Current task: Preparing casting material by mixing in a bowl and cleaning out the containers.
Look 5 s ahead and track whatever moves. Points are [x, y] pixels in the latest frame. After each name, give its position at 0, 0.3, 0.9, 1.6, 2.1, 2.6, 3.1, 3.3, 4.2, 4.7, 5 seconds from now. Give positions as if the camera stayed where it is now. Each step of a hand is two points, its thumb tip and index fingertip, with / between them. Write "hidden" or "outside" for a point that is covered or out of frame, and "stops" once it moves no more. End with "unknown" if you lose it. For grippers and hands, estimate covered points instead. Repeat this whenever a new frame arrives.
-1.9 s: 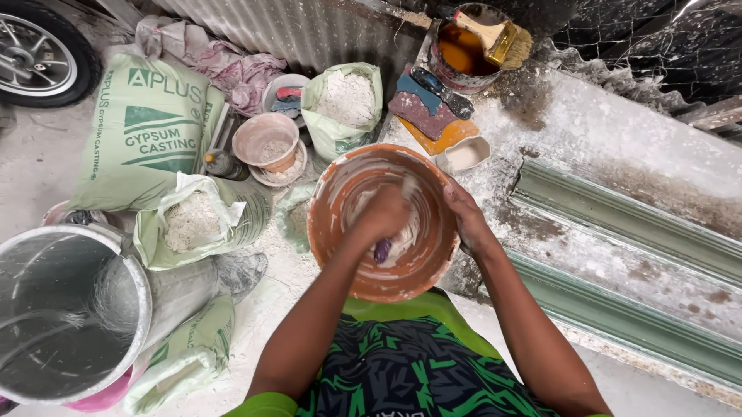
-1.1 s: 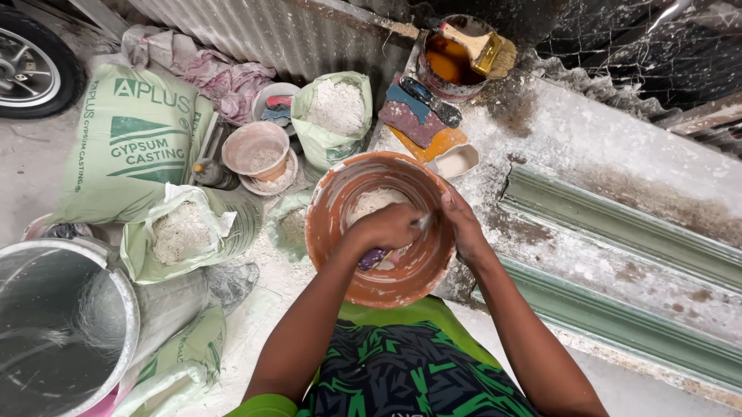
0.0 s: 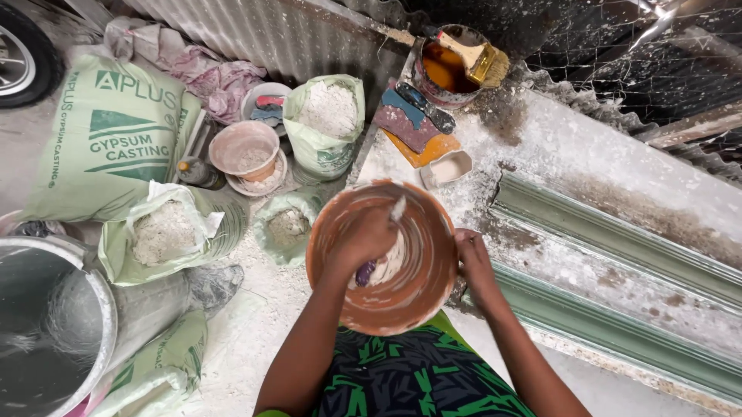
orange plastic mixing bowl: [381, 257] [387, 255] [379, 252] [369, 251] [369, 249] [354, 247] [355, 242] [353, 239] [346, 249] [339, 245] [339, 243]
purple-handled putty knife: [378, 247] [377, 257] [391, 247] [381, 248] [353, 242] [371, 246] [368, 245] [382, 245] [348, 240] [362, 252] [362, 261]
left hand: [389, 225]/[395, 207] [392, 240]/[390, 219] [398, 226]/[405, 213] [390, 223]/[396, 212] [365, 216]/[364, 200] [380, 226]/[381, 223] [385, 225]/[388, 215] [381, 214]/[380, 198] [343, 211]/[336, 217] [370, 224]/[367, 201] [373, 230]/[372, 224]
right hand: [459, 234]/[456, 231] [437, 198]/[429, 181] [430, 192]/[416, 185] [422, 193]/[405, 186] [416, 185]/[400, 180] [392, 175]/[376, 171] [382, 166]/[367, 168] [378, 164]/[366, 167] [376, 171]/[356, 171] [377, 169]/[361, 169] [371, 168]/[356, 170]

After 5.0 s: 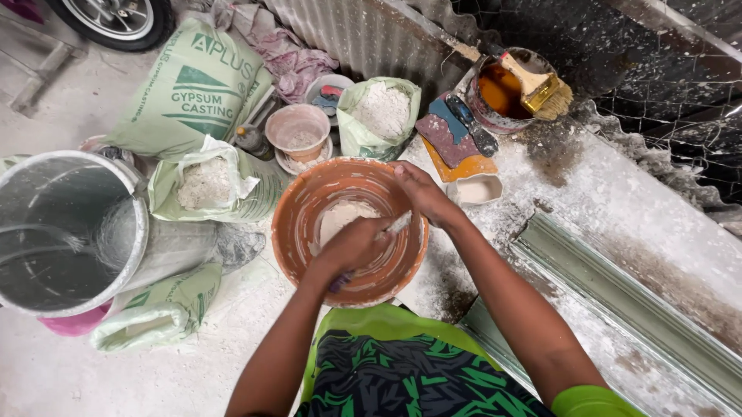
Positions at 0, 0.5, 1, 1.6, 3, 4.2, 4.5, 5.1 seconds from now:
orange plastic mixing bowl: [350, 233] [354, 237] [359, 241] [366, 228] [374, 211] [395, 212] stops
purple-handled putty knife: [365, 254] [360, 225] [389, 243] [363, 260] [396, 247] [416, 213] [411, 201] [401, 207]
left hand: [383, 227]/[385, 222] [384, 222]/[401, 199] [405, 247]/[417, 240] [375, 238]/[372, 228] [415, 219]/[414, 216] [423, 195]/[429, 188] [410, 197]/[408, 186] [415, 203]/[417, 191]
right hand: [398, 170]/[384, 170] [401, 170]/[384, 173] [405, 173]/[389, 175] [411, 194]/[399, 167] [384, 170]/[349, 154] [388, 167]/[361, 158] stops

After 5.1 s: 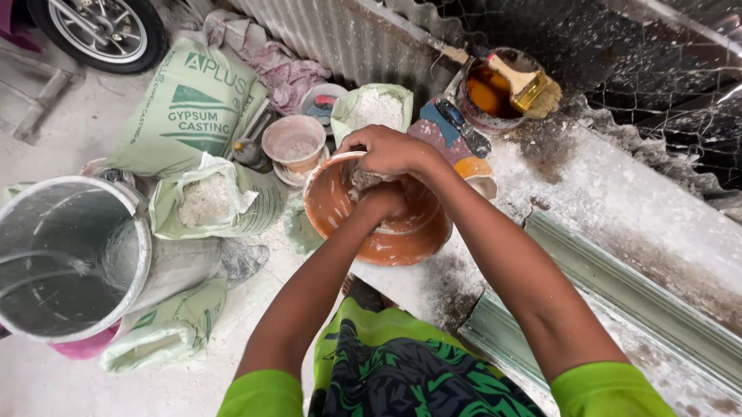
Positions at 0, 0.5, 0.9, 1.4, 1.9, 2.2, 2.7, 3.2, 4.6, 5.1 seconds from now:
orange plastic mixing bowl: [378, 208] [365, 199] [347, 191] [336, 182] [335, 173] [333, 182] [327, 179] [331, 185] [417, 140] [417, 142]
purple-handled putty knife: [388, 206] hidden hidden hidden hidden hidden hidden hidden [312, 273] [330, 239]
left hand: [402, 202]/[404, 190] [386, 212]/[380, 209] [384, 198]/[384, 200] [359, 180]/[359, 181] [352, 189]/[351, 192] [355, 188]/[359, 185] [348, 184]/[349, 182] [336, 188]/[334, 191] [317, 247]/[320, 226] [338, 248]/[327, 222]
right hand: [371, 167]/[342, 161] [361, 155]/[333, 149] [346, 150]/[326, 140] [336, 137]/[320, 124] [345, 129]/[330, 114] [338, 134]/[321, 120] [332, 134]/[318, 119] [335, 137]/[321, 122] [478, 139]/[486, 103] [478, 144]/[490, 108]

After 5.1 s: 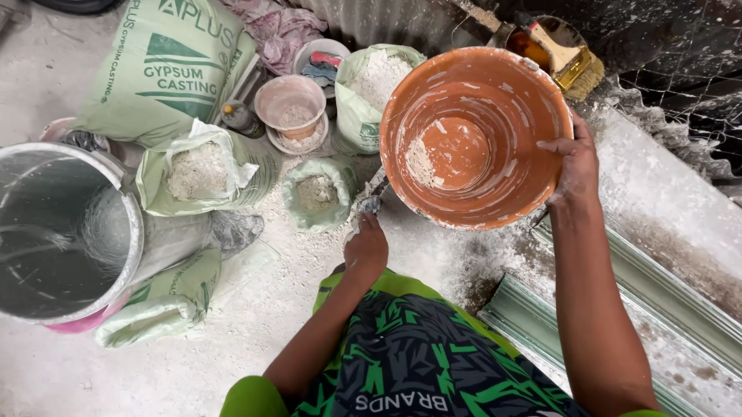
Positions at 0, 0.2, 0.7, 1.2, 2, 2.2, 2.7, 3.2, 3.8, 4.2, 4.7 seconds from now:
orange plastic mixing bowl: [475, 138] [470, 137] [479, 134] [481, 139] [439, 184] [442, 181] [451, 213] [437, 205] [438, 200] [432, 200] [430, 204]
purple-handled putty knife: [366, 232] [363, 243] [337, 255] [326, 259] [366, 222] [448, 226] [461, 249] [486, 237] [466, 226] [461, 231] [409, 239]
left hand: [375, 241]/[363, 214] [377, 254]/[367, 230] [338, 247]/[342, 238] [338, 254]/[336, 242] [374, 224]/[379, 205] [441, 238]/[434, 232] [475, 227]/[466, 229] [476, 222]/[468, 236] [458, 214]/[452, 223] [448, 209]/[447, 216] [443, 227]/[439, 229]
right hand: [546, 145]/[560, 107] [542, 143]/[553, 104] [552, 145]/[565, 108] [553, 148]/[567, 111] [489, 157]/[487, 131] [496, 150]/[493, 131] [480, 175]/[476, 143] [469, 162]/[462, 144] [464, 156]/[458, 136] [450, 153]/[449, 143] [441, 148]/[429, 145]

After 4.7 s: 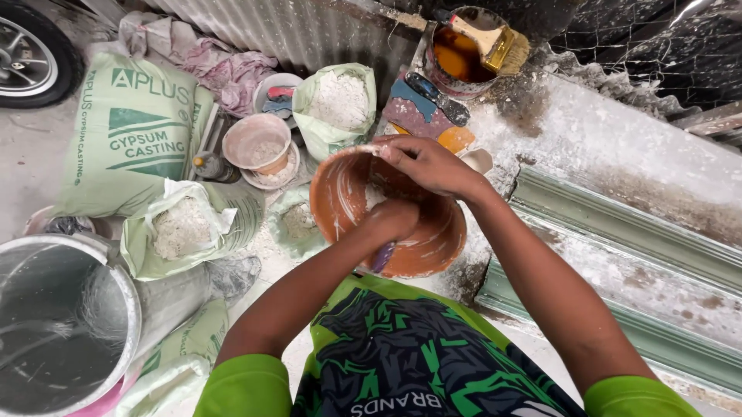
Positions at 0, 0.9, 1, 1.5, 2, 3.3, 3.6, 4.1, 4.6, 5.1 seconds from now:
orange plastic mixing bowl: [388, 211] [371, 204] [368, 203] [363, 198] [360, 203] [372, 198] [369, 200] [367, 196] [359, 197] [354, 206]
purple-handled putty knife: [388, 243] hidden hidden hidden [312, 225] [289, 164] [296, 164] [312, 191] [328, 221] [345, 253]
left hand: [417, 224]/[415, 226] [363, 221]/[363, 222] [374, 231]/[372, 232] [334, 214]/[335, 213] [334, 209]/[330, 209] [316, 157]/[315, 145] [320, 156]/[320, 152] [320, 191]/[322, 189] [323, 188]/[324, 189] [365, 234]/[360, 227]
right hand: [382, 156]/[374, 154] [363, 140]/[354, 134] [361, 136]/[353, 131] [359, 129]/[357, 119] [341, 136]/[357, 113] [365, 126]/[361, 133] [363, 126]/[361, 131] [370, 131]/[365, 127] [353, 133]/[357, 126] [344, 136]/[341, 132]

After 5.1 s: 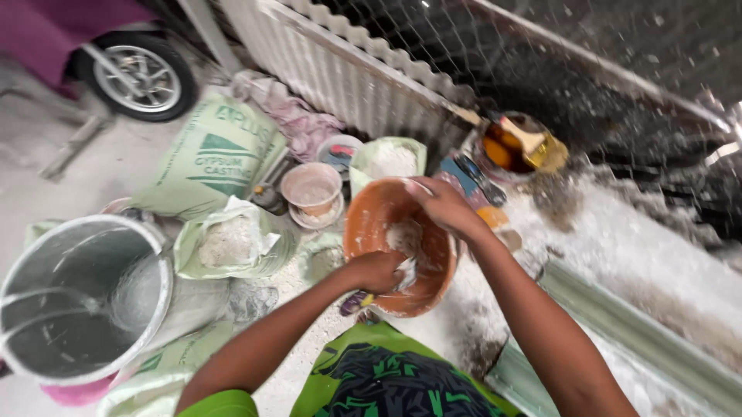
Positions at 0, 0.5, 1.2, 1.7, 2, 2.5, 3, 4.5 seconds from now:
orange plastic mixing bowl: [400, 247] [403, 248] [423, 279] [429, 274] [427, 275] [422, 269] [407, 262] [396, 261]
purple-handled putty knife: [378, 290] [387, 273] [418, 284] [440, 292] [435, 296] [429, 294] [414, 312] [404, 306]
left hand: [401, 277]/[397, 271] [401, 276]/[400, 263] [411, 301]/[412, 293] [442, 265]/[438, 265] [445, 259]/[444, 259] [439, 277]/[436, 283] [417, 290]/[421, 287] [413, 307]/[403, 301]
right hand: [409, 185]/[406, 183] [457, 251]/[461, 242] [412, 229]/[402, 218] [440, 228]/[428, 207] [438, 228]/[422, 216] [425, 225]/[409, 210] [398, 212]/[394, 203] [381, 207]/[378, 201]

